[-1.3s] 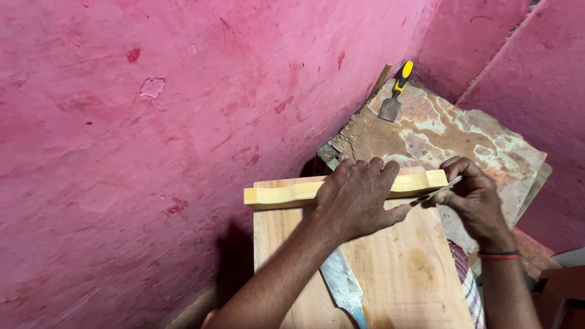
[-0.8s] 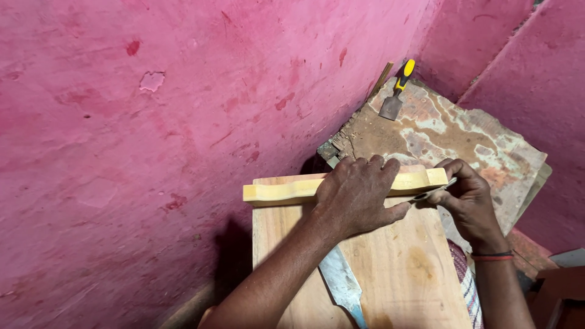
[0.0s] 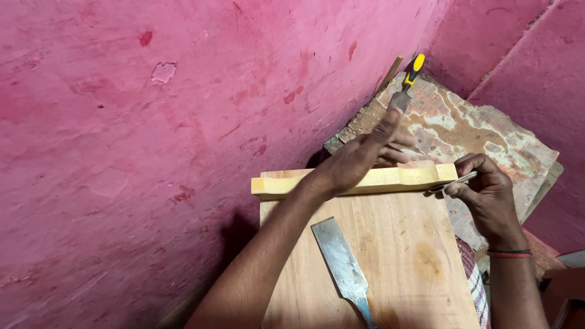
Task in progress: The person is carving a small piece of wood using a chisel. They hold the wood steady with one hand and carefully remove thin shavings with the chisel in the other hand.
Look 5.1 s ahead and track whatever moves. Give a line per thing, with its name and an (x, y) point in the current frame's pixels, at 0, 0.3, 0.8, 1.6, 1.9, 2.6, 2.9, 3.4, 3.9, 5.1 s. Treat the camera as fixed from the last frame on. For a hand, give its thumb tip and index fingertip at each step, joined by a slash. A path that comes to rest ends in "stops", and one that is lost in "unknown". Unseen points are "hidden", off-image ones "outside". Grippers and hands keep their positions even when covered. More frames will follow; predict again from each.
folded sandpaper: (452, 183) (452, 182) (448, 184) (452, 180) (451, 180) (447, 183) (452, 182) (450, 181) (455, 180) (483, 176)
left hand: (390, 117)/(412, 138) (355, 97)/(395, 118) (335, 98)/(369, 129) (342, 99)/(370, 132) (341, 100)/(370, 133) (343, 101)/(371, 135) (345, 102)/(371, 137) (347, 105)/(372, 140) (349, 107)/(371, 142) (384, 143)/(369, 148)
right hand: (447, 186)/(458, 176) (446, 184)/(456, 174) (447, 189)/(454, 175) (448, 181)/(456, 174) (447, 182)/(457, 175) (446, 186)/(453, 175) (451, 185)/(461, 174) (451, 185)/(459, 175) (455, 183)/(460, 175) (477, 174)/(487, 179)

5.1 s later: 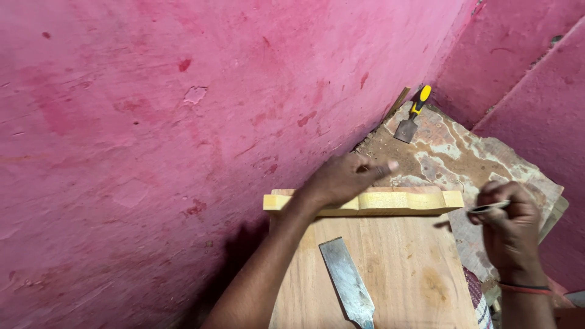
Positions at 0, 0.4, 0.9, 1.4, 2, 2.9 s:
folded sandpaper: (489, 207) (497, 170) (478, 197) (468, 223) (460, 223) (472, 224)
left hand: (393, 170)/(377, 173) (405, 183)/(364, 205) (400, 181)/(368, 197) (404, 187)/(368, 201) (408, 193)/(367, 202) (411, 199)/(370, 203)
right hand: (483, 205)/(493, 211) (508, 174)/(510, 184) (495, 215)/(498, 210) (464, 226)/(471, 206) (452, 242)/(467, 210) (486, 239)/(487, 213)

